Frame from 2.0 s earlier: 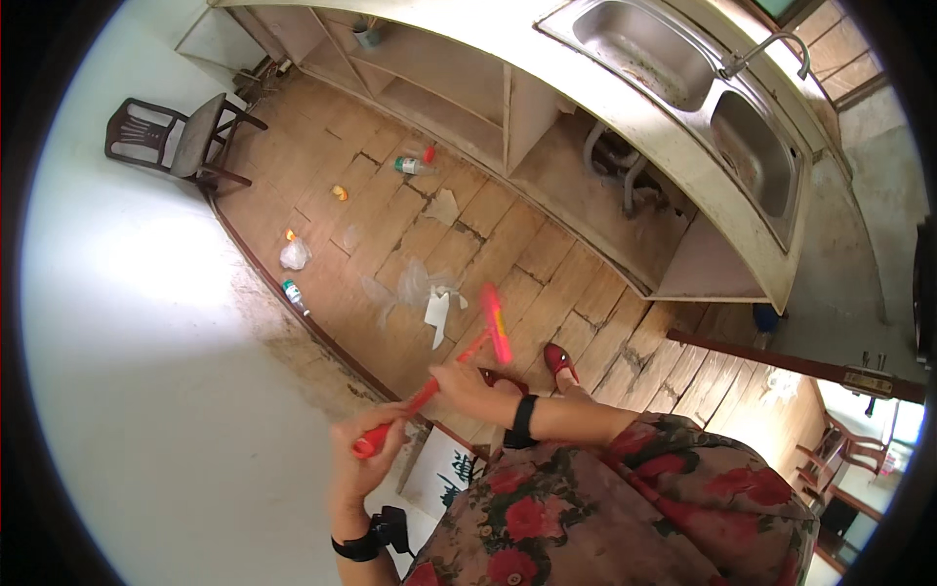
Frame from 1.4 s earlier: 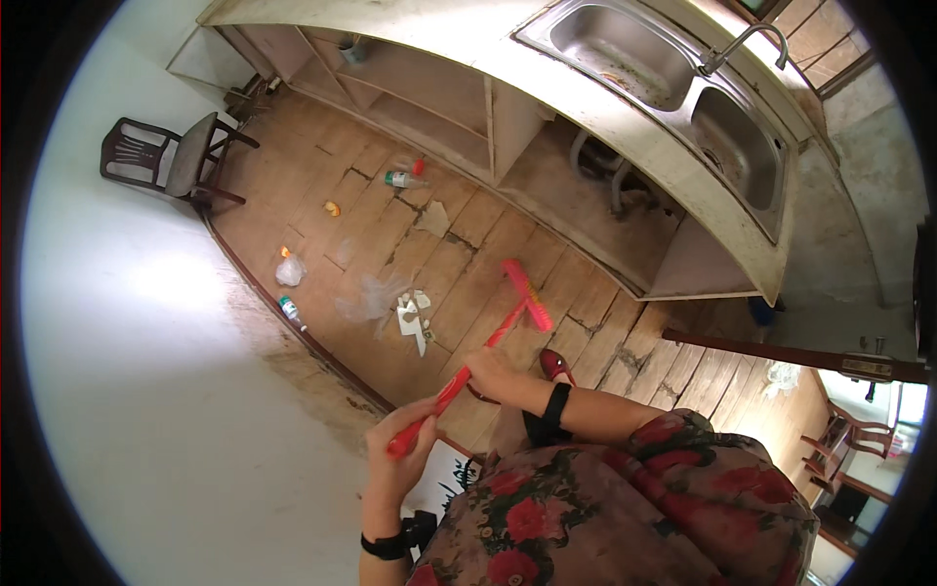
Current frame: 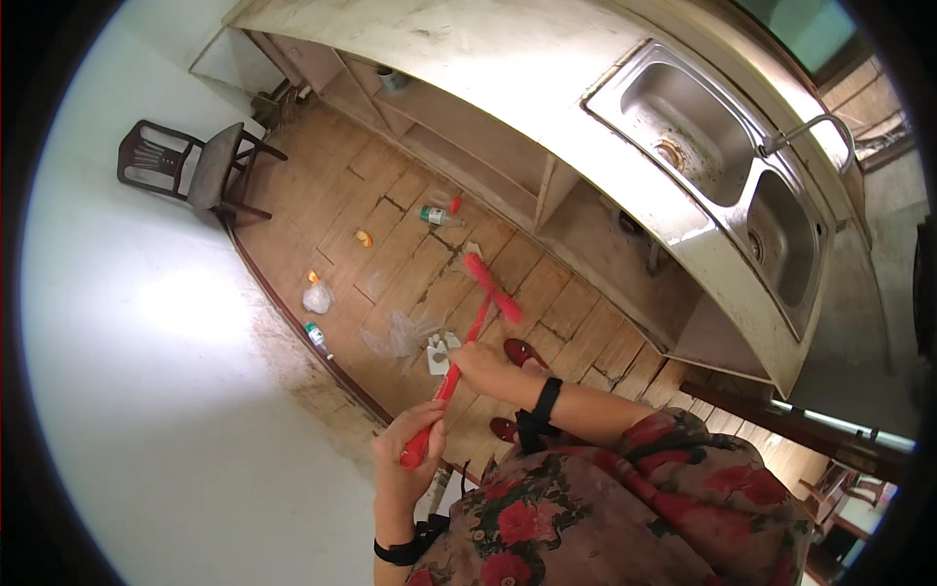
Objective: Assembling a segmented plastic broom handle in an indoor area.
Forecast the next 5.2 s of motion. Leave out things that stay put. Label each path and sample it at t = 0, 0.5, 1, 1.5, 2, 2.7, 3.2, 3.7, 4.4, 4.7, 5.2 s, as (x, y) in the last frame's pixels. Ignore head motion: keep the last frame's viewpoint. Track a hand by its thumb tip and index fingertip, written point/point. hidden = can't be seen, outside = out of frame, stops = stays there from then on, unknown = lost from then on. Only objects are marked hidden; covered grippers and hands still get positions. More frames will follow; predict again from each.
red plastic broom: (467, 349) (432, 324) (433, 275) (416, 297) (422, 338) (426, 400) (470, 516) (492, 497) (414, 391) (419, 377) (389, 353)
clear bottle with green label: (438, 215) (438, 215) (438, 215) (393, 220) (367, 196) (326, 167) stops
small clear jar with red lid: (448, 202) (448, 202) (448, 202) (429, 209) stops
torn white paper: (439, 355) (439, 355) (439, 355) (439, 355) (439, 355) (439, 355) (439, 355) (439, 355) (439, 355) (439, 355) (402, 321)
clear plastic film: (401, 337) (401, 337) (401, 337) (401, 337) (401, 337) (401, 337) (401, 337) (401, 337) (401, 337) (401, 337) (372, 320)
beige translucent wrapper: (470, 253) (437, 270) (374, 289) stops
small white paper scrap: (452, 340) (452, 340) (452, 340) (452, 340) (452, 340) (452, 340) (452, 340) (452, 340) (452, 340) (452, 340) (417, 304)
left hand: (440, 426)/(438, 410) (390, 392)/(394, 383) (390, 336)/(392, 324) (393, 379)/(391, 363) (379, 413)/(383, 403) (430, 438)/(412, 423) (469, 491)/(466, 489) (518, 461)/(504, 457) (447, 363)/(438, 361) (443, 342)/(437, 342) (414, 320)/(415, 327)
right hand: (461, 368)/(461, 366) (429, 355)/(428, 349) (440, 299)/(438, 297) (426, 330)/(425, 328) (428, 373)/(428, 368) (435, 433)/(435, 427) (478, 524)/(450, 515) (494, 516)/(491, 512) (421, 387)/(415, 397) (404, 356)/(401, 362) (400, 336)/(394, 339)

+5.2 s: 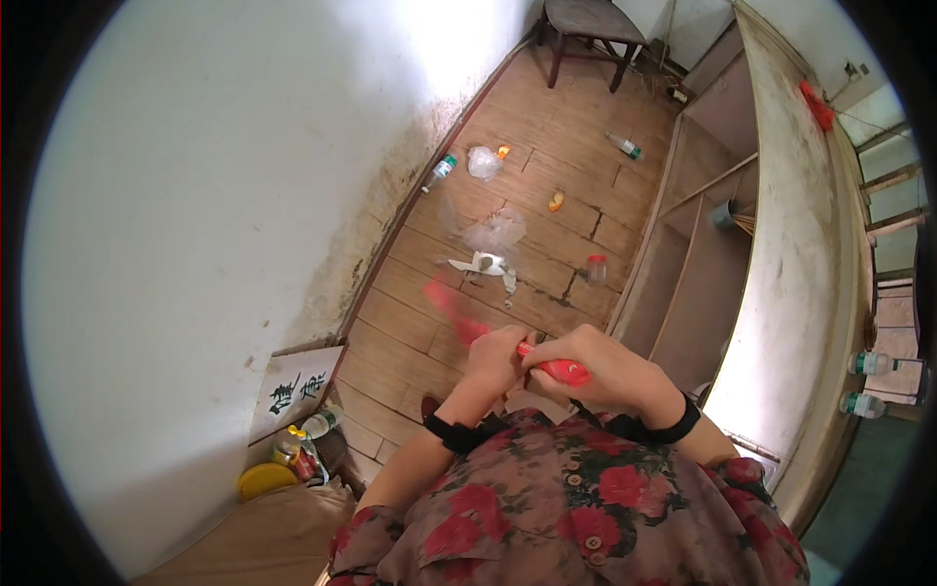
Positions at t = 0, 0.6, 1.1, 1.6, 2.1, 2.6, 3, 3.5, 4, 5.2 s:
red plastic broom: (502, 341) (543, 301) (473, 333) (535, 265) (470, 252) (507, 196) (522, 214) (501, 276) (581, 256) (558, 275)
torn white paper: (486, 265) (487, 260) (487, 260) (487, 260) (487, 260) (487, 260) (487, 260) (487, 260) (514, 236) (531, 218)
clear plastic film: (479, 231) (490, 227) (490, 227) (490, 227) (490, 227) (490, 227) (490, 227) (490, 227) (513, 217) (531, 194)
beige translucent wrapper: (507, 224) (507, 224) (507, 224) (507, 224) (507, 224) (507, 224) (507, 224) (507, 224) (526, 220) (544, 204)
small white paper scrap: (509, 281) (550, 255) (580, 236) stops
left hand: (533, 346)/(524, 345) (568, 316)/(561, 311) (489, 341)/(484, 336) (546, 281)/(542, 279) (488, 268)/(484, 265) (524, 227)/(519, 227) (541, 250)/(534, 247) (512, 299)/(510, 298) (582, 280)/(581, 273) (562, 291)/(562, 284)
right hand: (544, 382)/(536, 371) (580, 347)/(574, 334) (518, 334)/(509, 328) (569, 292)/(565, 279) (503, 240)/(499, 240) (543, 210)/(538, 202) (562, 229)/(560, 219) (544, 290)/(538, 278) (620, 279)/(616, 267) (604, 318)/(598, 300)

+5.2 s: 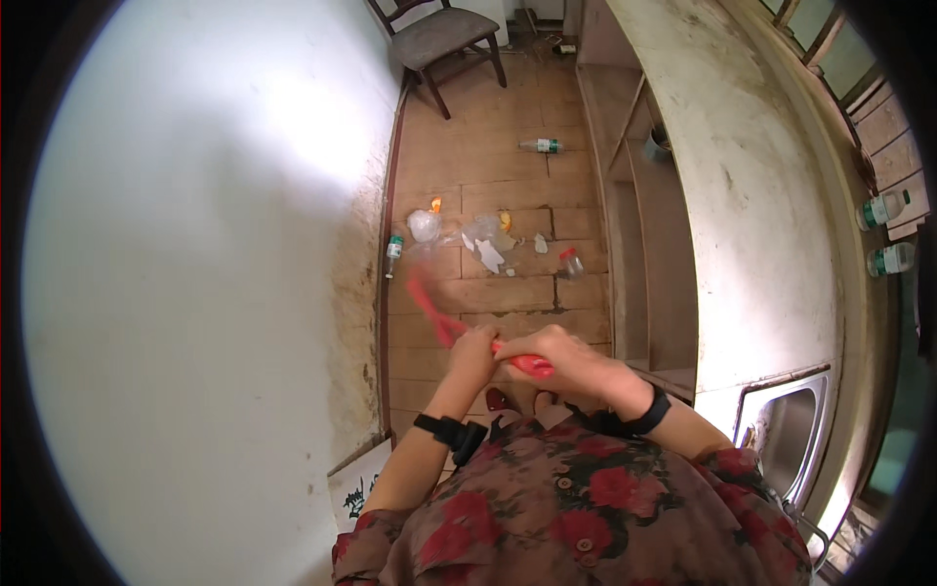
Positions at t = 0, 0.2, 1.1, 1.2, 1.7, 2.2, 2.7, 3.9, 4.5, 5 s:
red plastic broom: (476, 338) (434, 371) (401, 251) (396, 233) (400, 231) (416, 193) (422, 210) (395, 221) (426, 214) (429, 272)
clear bottle with green label and white cap: (394, 253) (394, 253) (394, 253) (394, 253) (399, 199) (421, 162) stops
crumpled white plastic bag: (425, 226) (425, 226) (425, 226) (425, 226) (425, 226) (450, 180) (473, 165) stops
orange peel: (435, 205) (435, 205) (435, 205) (435, 205) (435, 205) (441, 188) (447, 171) stops
left hand: (502, 338)/(501, 332) (461, 368)/(460, 362) (430, 258)/(434, 243) (427, 236)/(432, 225) (432, 255)/(430, 252) (446, 216)/(445, 216) (458, 229)/(456, 234) (426, 246)/(422, 244) (456, 247)/(452, 244) (449, 289)/(451, 289)
right hand: (515, 372)/(503, 357) (453, 375)/(446, 368) (412, 231)/(409, 231) (404, 206)/(404, 209) (410, 227)/(408, 221) (417, 193)/(418, 187) (422, 203)/(424, 197) (401, 214)/(403, 212) (428, 224)/(427, 217) (444, 263)/(441, 260)

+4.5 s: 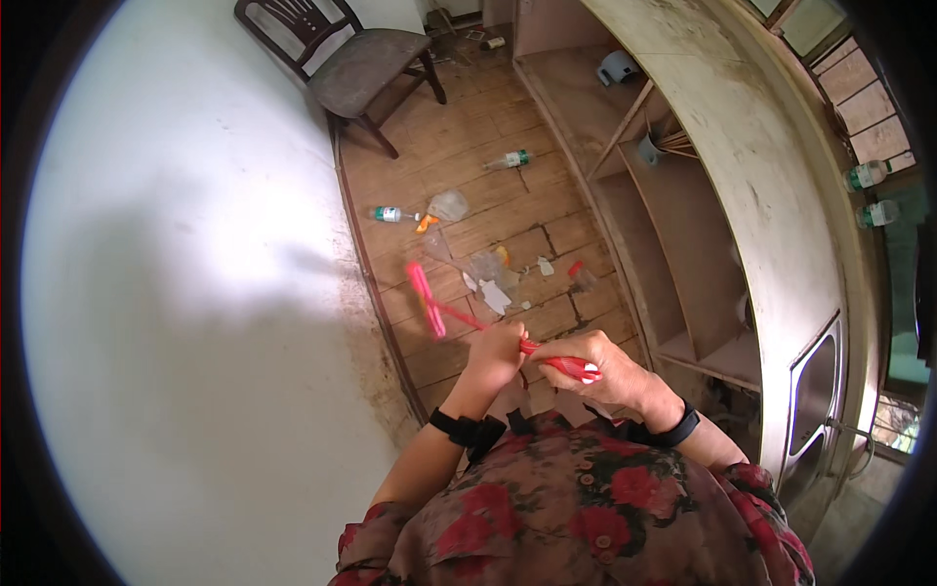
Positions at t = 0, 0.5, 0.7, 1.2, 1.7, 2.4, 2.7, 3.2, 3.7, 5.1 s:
red plastic broom: (498, 334) (507, 380) (553, 321) (564, 330) (587, 302) (602, 306) (537, 311) (473, 261) (408, 206) (481, 168)
clear bottle with green label and white cap: (392, 214) (392, 214) (392, 214) (392, 214) (392, 214) (392, 214) (392, 214) (392, 214) (392, 214) (472, 83)
torn white paper: (493, 296) (493, 296) (493, 296) (499, 277) (503, 226) stops
clear plastic film: (483, 267) (483, 267) (483, 267) (483, 267) (489, 212) (495, 203) stops
yellow-orange peel: (502, 255) (502, 255) (502, 255) (502, 255) (527, 231) stops
left hand: (526, 344)/(519, 341) (518, 377)/(517, 375) (565, 320)/(558, 319) (579, 326)/(570, 323) (594, 304)/(583, 306) (609, 309)/(598, 317) (550, 315)/(538, 312) (502, 274)/(497, 268) (437, 228)/(432, 223) (494, 192)/(490, 192)
right hand: (545, 374)/(535, 361) (542, 382)/(534, 376) (593, 323)/(584, 316) (611, 337)/(601, 328) (636, 348)/(625, 337) (650, 354)/(648, 346) (588, 345)/(574, 332) (505, 254)/(500, 248) (430, 196)/(426, 191) (493, 206)/(482, 170)

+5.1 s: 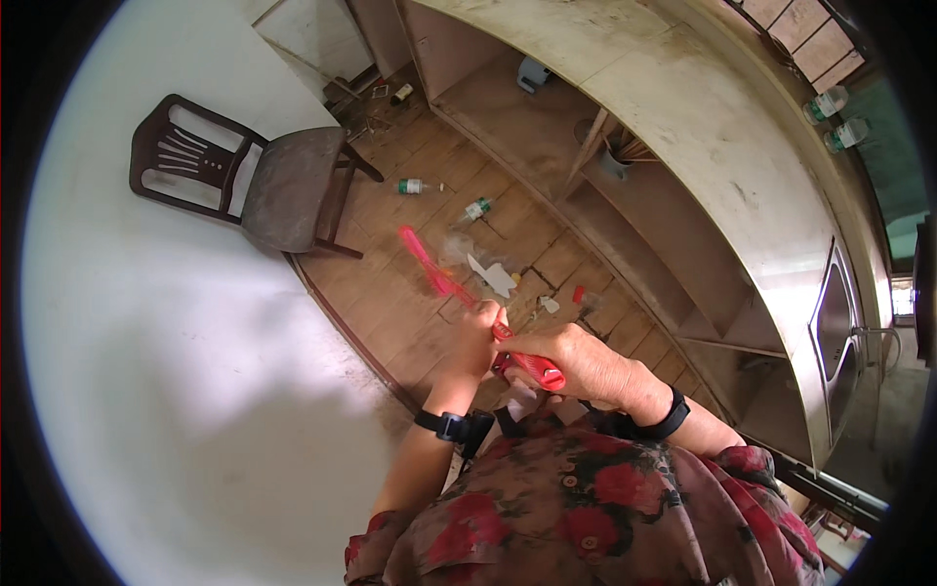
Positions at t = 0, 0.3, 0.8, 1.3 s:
red plastic broom: (485, 315) (506, 337) (644, 397) (619, 368)
clear bottle with green label and white cap: (416, 186) (444, 159) (495, 149) (495, 149)
left hand: (499, 315)/(496, 318) (522, 332)/(512, 340) (645, 418)/(645, 412) (599, 375)/(598, 371)
right hand: (526, 376)/(500, 347) (550, 377)/(538, 321) (613, 403)/(619, 398) (584, 367)/(583, 367)

